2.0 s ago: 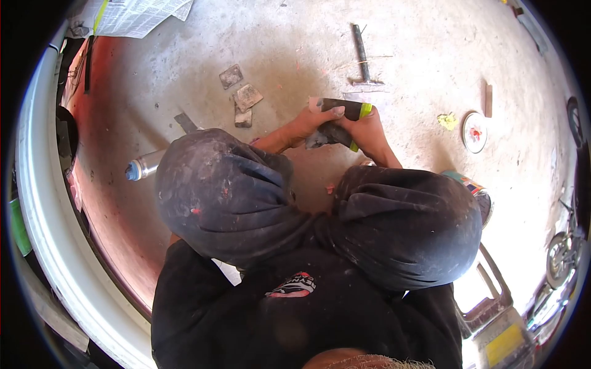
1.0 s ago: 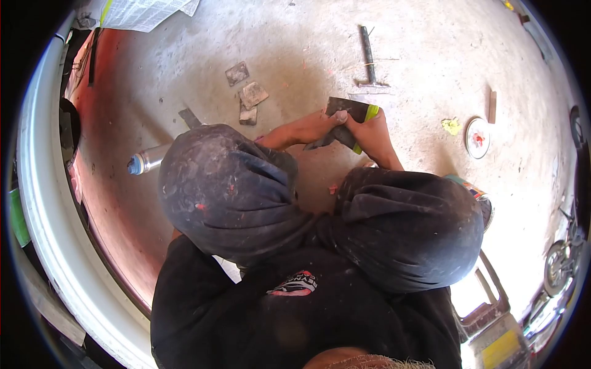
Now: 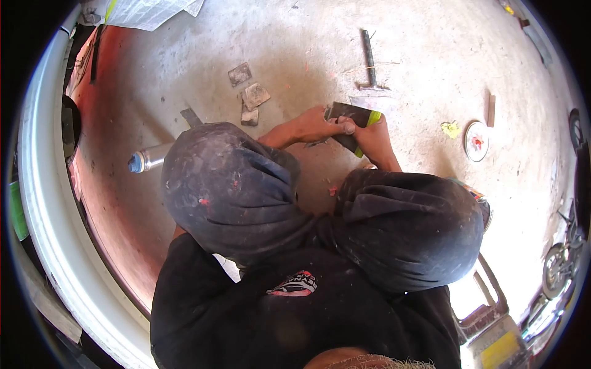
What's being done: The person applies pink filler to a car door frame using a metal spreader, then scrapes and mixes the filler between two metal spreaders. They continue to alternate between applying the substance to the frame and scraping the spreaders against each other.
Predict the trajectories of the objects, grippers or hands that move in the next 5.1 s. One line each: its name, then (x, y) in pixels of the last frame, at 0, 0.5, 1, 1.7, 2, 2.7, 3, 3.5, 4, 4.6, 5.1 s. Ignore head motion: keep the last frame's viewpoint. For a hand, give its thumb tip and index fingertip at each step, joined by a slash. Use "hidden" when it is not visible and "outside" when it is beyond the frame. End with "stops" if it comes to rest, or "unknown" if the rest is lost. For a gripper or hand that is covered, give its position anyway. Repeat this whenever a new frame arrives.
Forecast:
metal spreader with green grip: (355, 126) (358, 120) (352, 123) (363, 122) (372, 117) (364, 116) (365, 108) (354, 110) (347, 113) (359, 109) (363, 109)
plain gray metal spreader: (327, 130) (328, 126) (326, 139) (316, 92) (316, 86) (330, 105) (325, 100) (323, 101) (326, 114) (325, 103) (319, 86)
left hand: (351, 133)/(348, 122) (354, 120)/(347, 118) (339, 106)/(356, 115) (305, 73)/(310, 74) (303, 79)/(304, 73) (330, 91)/(345, 95) (294, 65)/(341, 80) (345, 109)/(344, 108) (342, 105)/(354, 104) (326, 87)/(345, 94) (311, 69)/(320, 69)
right hand: (341, 120)/(342, 118) (348, 112)/(348, 109) (341, 116)/(343, 112) (354, 112)/(356, 102) (363, 110)/(366, 102) (357, 108)/(359, 99) (355, 99)/(355, 93) (341, 101)/(343, 99) (336, 104)/(337, 95) (349, 96)/(348, 90) (355, 98)/(358, 91)

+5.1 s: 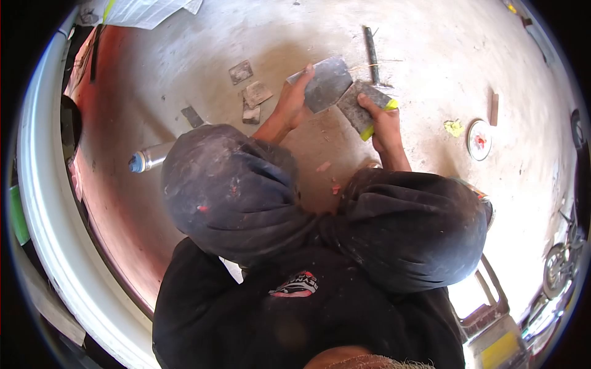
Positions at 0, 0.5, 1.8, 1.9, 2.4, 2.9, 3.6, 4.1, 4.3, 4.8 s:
metal spreader with green grip: (367, 108) (362, 111) (345, 120) (348, 117) (366, 109) (367, 108) (356, 114) (367, 101) (342, 119) (344, 119)
plain gray metal spreader: (322, 84) (325, 112) (323, 133) (322, 130) (328, 90) (329, 99) (327, 109) (329, 105) (320, 125) (330, 96)
left hand: (314, 67)/(323, 67) (346, 97)/(348, 94) (351, 123)/(354, 112) (348, 114)/(355, 105) (324, 78)/(327, 77) (328, 95)/(341, 87) (331, 108)/(350, 95) (319, 88)/(347, 86) (333, 103)/(348, 105) (313, 74)/(347, 87)
right hand: (359, 96)/(361, 89) (352, 102)/(352, 96) (333, 112)/(334, 105) (335, 112)/(336, 106) (359, 98)/(362, 89) (364, 100)/(364, 94) (340, 104)/(341, 99) (357, 89)/(355, 85) (332, 109)/(333, 101) (332, 108)/(333, 101)

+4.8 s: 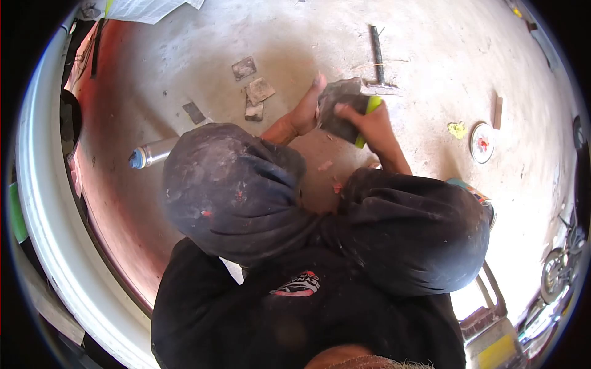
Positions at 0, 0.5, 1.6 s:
plain gray metal spreader: (336, 95) (325, 88) (324, 90)
left hand: (319, 72)/(353, 86) (306, 60)/(338, 65) (303, 58)/(347, 71)

